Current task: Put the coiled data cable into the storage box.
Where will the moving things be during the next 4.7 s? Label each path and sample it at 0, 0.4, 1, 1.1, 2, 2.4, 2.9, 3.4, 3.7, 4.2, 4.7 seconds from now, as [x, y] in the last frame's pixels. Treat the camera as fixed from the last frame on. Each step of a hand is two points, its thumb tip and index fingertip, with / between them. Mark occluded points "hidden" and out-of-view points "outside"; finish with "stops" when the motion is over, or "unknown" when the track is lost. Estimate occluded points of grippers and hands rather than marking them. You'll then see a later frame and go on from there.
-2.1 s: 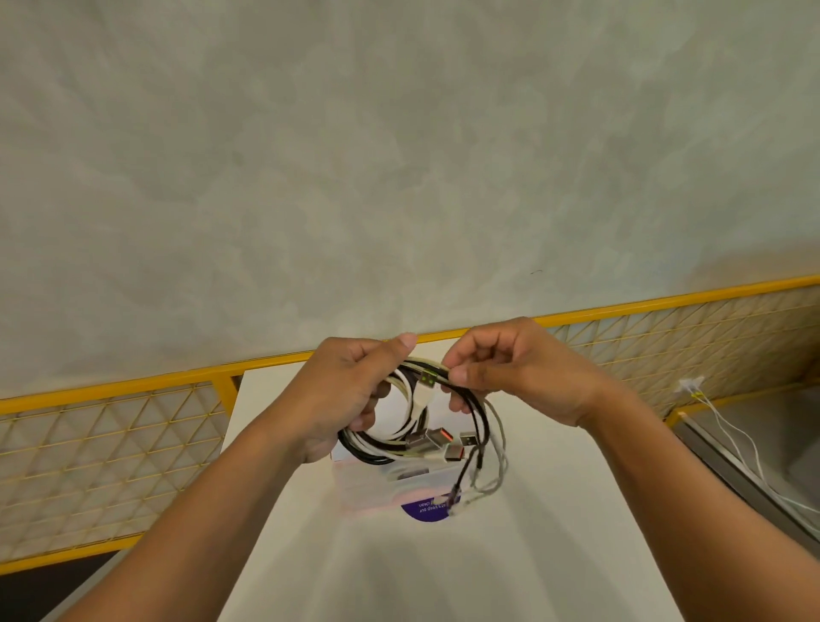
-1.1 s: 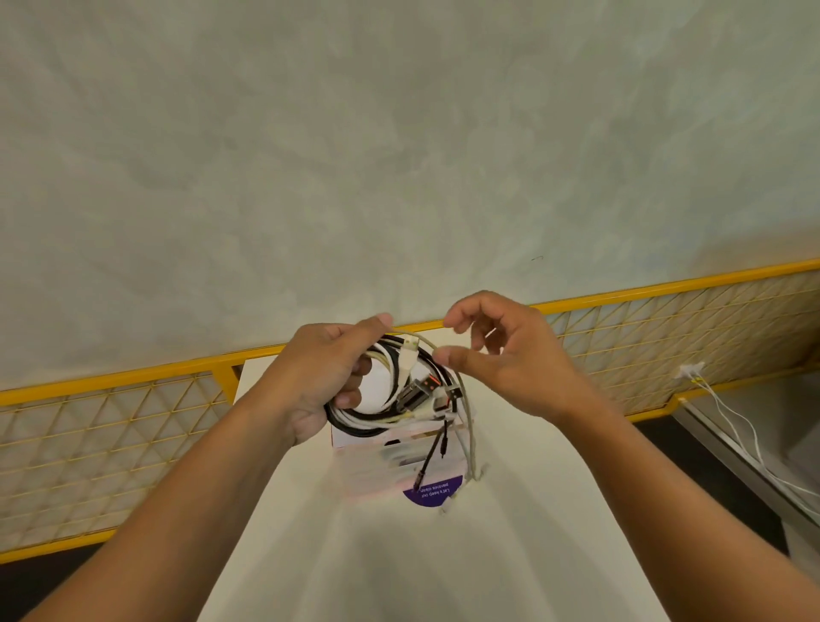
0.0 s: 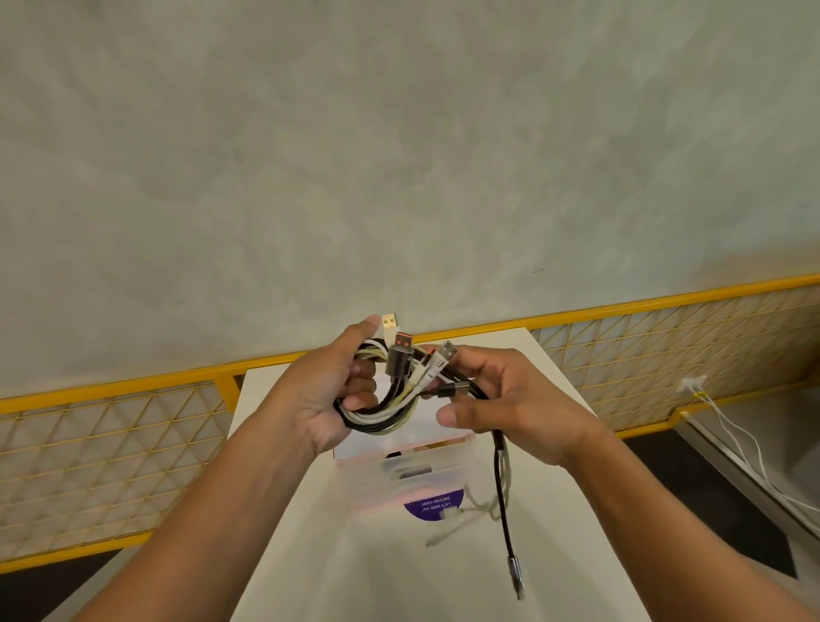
coiled bundle of black and white USB cables: [397, 382] [395, 363] [394, 356] [394, 354] [415, 410] [423, 440] [422, 424] [421, 440] [425, 442] [405, 440] [412, 436]
left hand: [379, 318]/[365, 347] [355, 295]/[361, 340] [347, 300]/[355, 331] [346, 299]/[355, 331] [421, 352]/[388, 319] [424, 425]/[436, 380] [410, 404]/[396, 409] [426, 434]/[433, 397] [438, 432]/[445, 410] [422, 394]/[408, 421] [432, 387]/[428, 403]
right hand: [436, 416]/[415, 359] [401, 366]/[401, 346] [406, 351]/[404, 342] [409, 343]/[406, 354] [419, 388]/[416, 401] [416, 418]/[420, 428] [417, 393]/[408, 379] [412, 413]/[397, 401] [419, 412]/[409, 391] [452, 417]/[446, 422] [437, 417]/[443, 418]

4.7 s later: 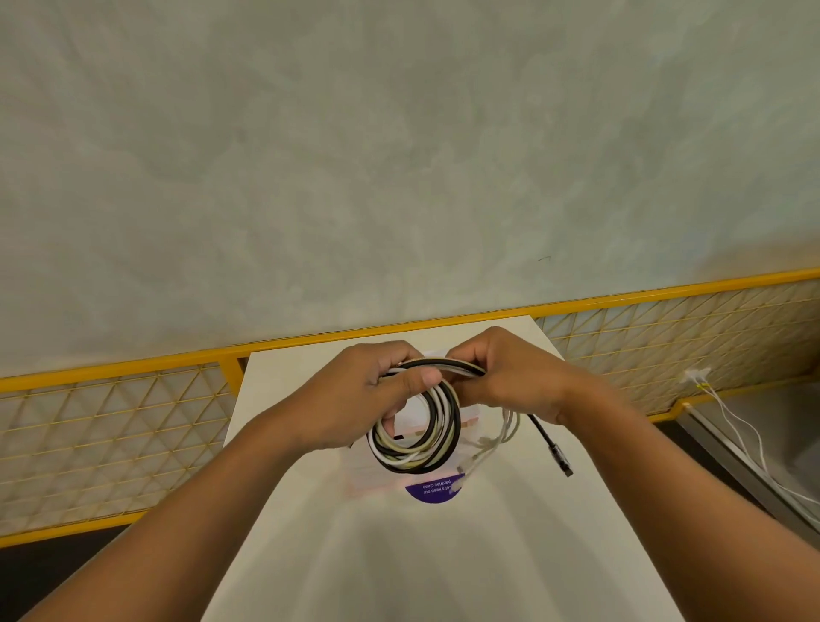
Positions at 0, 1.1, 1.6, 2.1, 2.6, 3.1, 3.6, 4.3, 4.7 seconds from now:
coiled bundle of black and white USB cables: [415, 418] [416, 393] [414, 393] [416, 393] [412, 386] [413, 389] [416, 409] [413, 416] [400, 418]
left hand: [437, 370]/[432, 386] [414, 330]/[400, 376] [410, 324]/[412, 359] [421, 330]/[419, 363] [410, 327]/[403, 354] [424, 350]/[406, 371] [428, 402]/[413, 386] [444, 354]/[425, 383] [423, 342]/[415, 383]
right hand: [441, 400]/[446, 401] [406, 376]/[422, 329] [406, 376]/[402, 364] [408, 395]/[418, 393] [422, 387]/[427, 384] [438, 381]/[443, 366] [435, 394]/[402, 355] [434, 396]/[398, 367] [421, 382]/[404, 364]

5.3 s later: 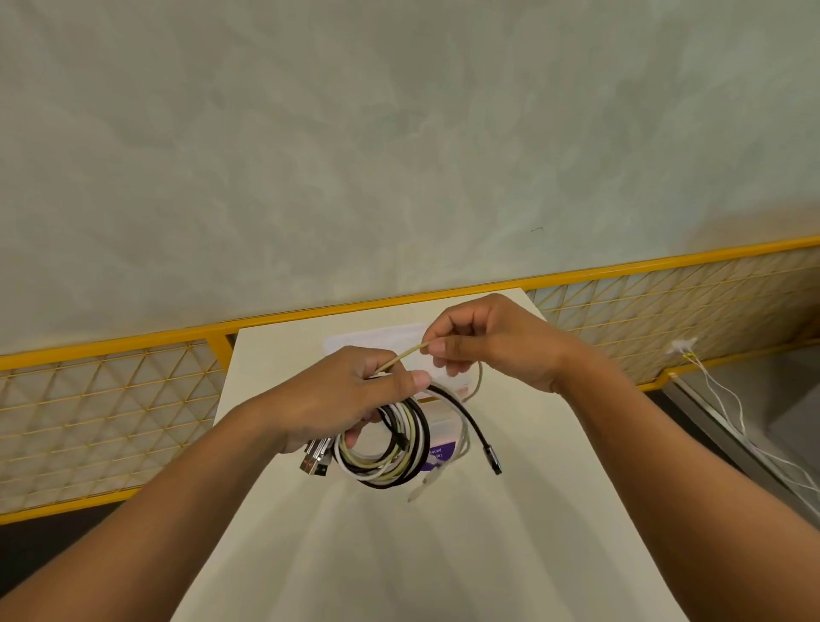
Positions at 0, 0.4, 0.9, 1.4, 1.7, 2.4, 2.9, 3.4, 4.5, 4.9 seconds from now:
coiled bundle of black and white USB cables: [382, 439] [375, 447] [371, 432] [364, 431] [362, 442] [355, 455] [366, 457] [376, 437] [362, 397] [372, 369]
left hand: [432, 375]/[402, 404] [428, 383]/[402, 411] [418, 362]/[386, 395] [407, 365]/[382, 395] [409, 384]/[393, 410] [405, 383]/[397, 416] [422, 391]/[404, 399] [414, 368]/[396, 371] [363, 313]/[353, 358] [349, 289]/[344, 336]
right hand: [431, 349]/[423, 350] [437, 337]/[432, 336] [421, 340]/[412, 337] [407, 356]/[407, 355] [423, 362]/[414, 363] [453, 328]/[462, 327] [415, 368]/[409, 349] [415, 395]/[396, 391] [420, 341]/[420, 363] [403, 388]/[390, 323]

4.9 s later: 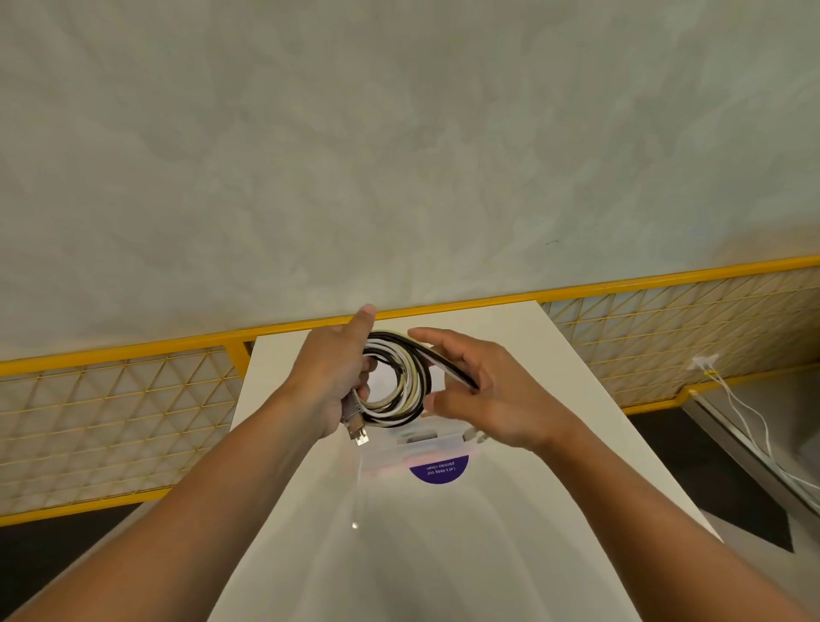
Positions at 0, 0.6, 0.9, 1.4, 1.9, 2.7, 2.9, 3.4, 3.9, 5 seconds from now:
coiled bundle of black and white USB cables: [389, 381] [417, 379] [418, 382] [424, 393] [428, 395] [410, 385] [403, 384] [396, 396] [397, 389] [406, 352]
left hand: [368, 302]/[363, 347] [383, 310]/[407, 360] [382, 308]/[412, 361] [388, 316]/[395, 394] [424, 309]/[451, 359] [439, 326]/[430, 346] [422, 312]/[418, 350] [425, 328]/[426, 351] [418, 317]/[404, 356] [412, 278]/[397, 320]
right hand: [421, 401]/[408, 336] [421, 340]/[413, 330] [424, 341]/[411, 335] [419, 351]/[404, 348] [415, 354]/[401, 350] [443, 335]/[423, 331] [449, 334]/[432, 333] [466, 355]/[453, 346] [446, 354]/[446, 359] [441, 339]/[427, 318]

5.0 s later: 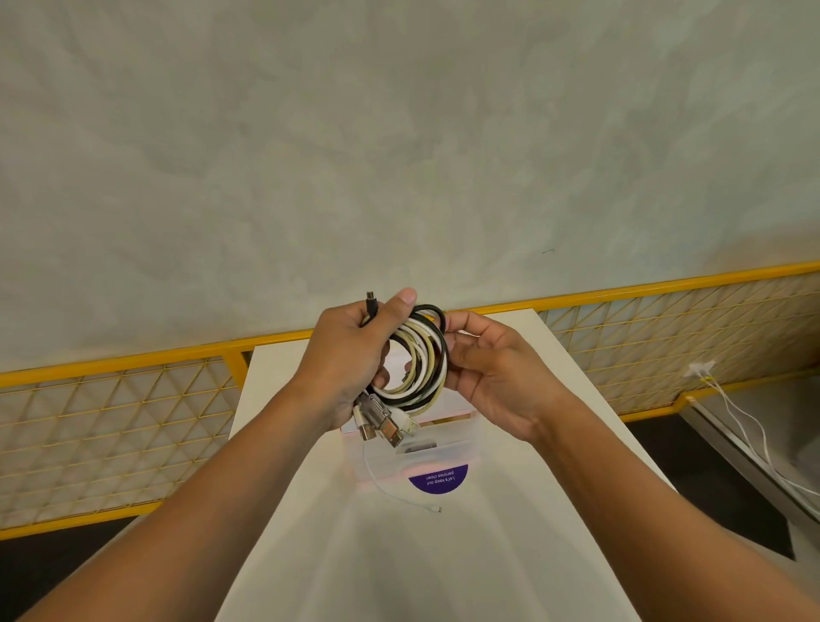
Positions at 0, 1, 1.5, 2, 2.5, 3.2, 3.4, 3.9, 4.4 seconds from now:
coiled bundle of black and white USB cables: [405, 363] [408, 381] [402, 377] [396, 382] [387, 369] [403, 371] [404, 370] [407, 379] [408, 385]
left hand: [411, 289]/[397, 331] [413, 311]/[412, 345] [404, 307]/[407, 338] [400, 310]/[405, 338] [388, 303]/[390, 337] [405, 305]/[394, 349] [407, 306]/[397, 347] [415, 309]/[407, 348] [421, 314]/[407, 359]
right hand: [440, 349]/[426, 329] [409, 406]/[406, 335] [394, 389]/[384, 365] [395, 378]/[383, 378] [388, 398]/[375, 385] [403, 378]/[406, 362] [405, 378]/[399, 355] [403, 390]/[397, 350] [414, 349]/[441, 311]

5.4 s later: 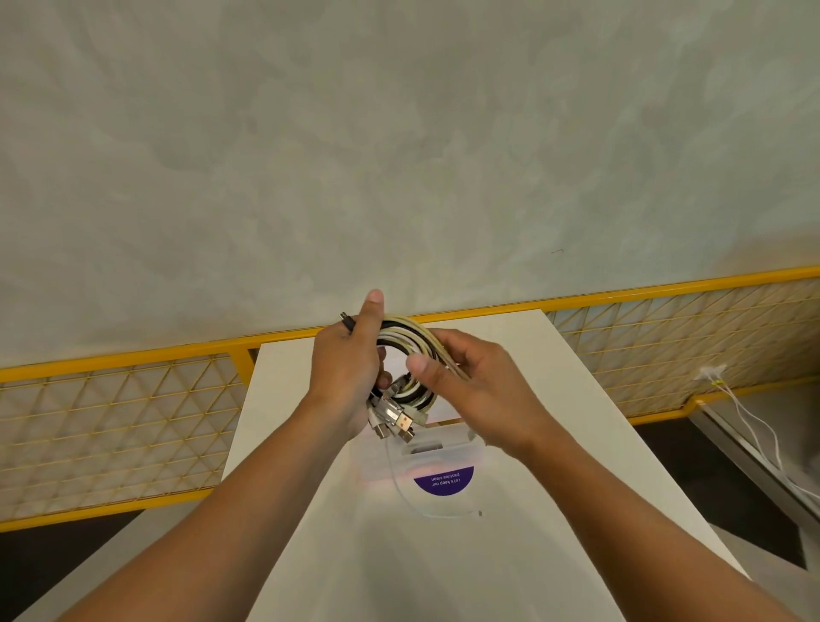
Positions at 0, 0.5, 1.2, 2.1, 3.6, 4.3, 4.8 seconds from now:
coiled bundle of black and white USB cables: [404, 368] [409, 383] [415, 406] [414, 432] [399, 407] [408, 391] [411, 382]
left hand: [375, 288]/[377, 339] [381, 304]/[403, 360] [405, 327]/[389, 343] [430, 339]/[418, 413] [407, 326]/[374, 372] [411, 314]/[398, 354] [406, 306]/[390, 348]
right hand: [411, 352]/[403, 336] [420, 378]/[407, 366] [418, 396]/[414, 395] [405, 420]/[405, 376] [452, 371]/[439, 369] [444, 342]/[433, 335] [447, 348]/[436, 343]

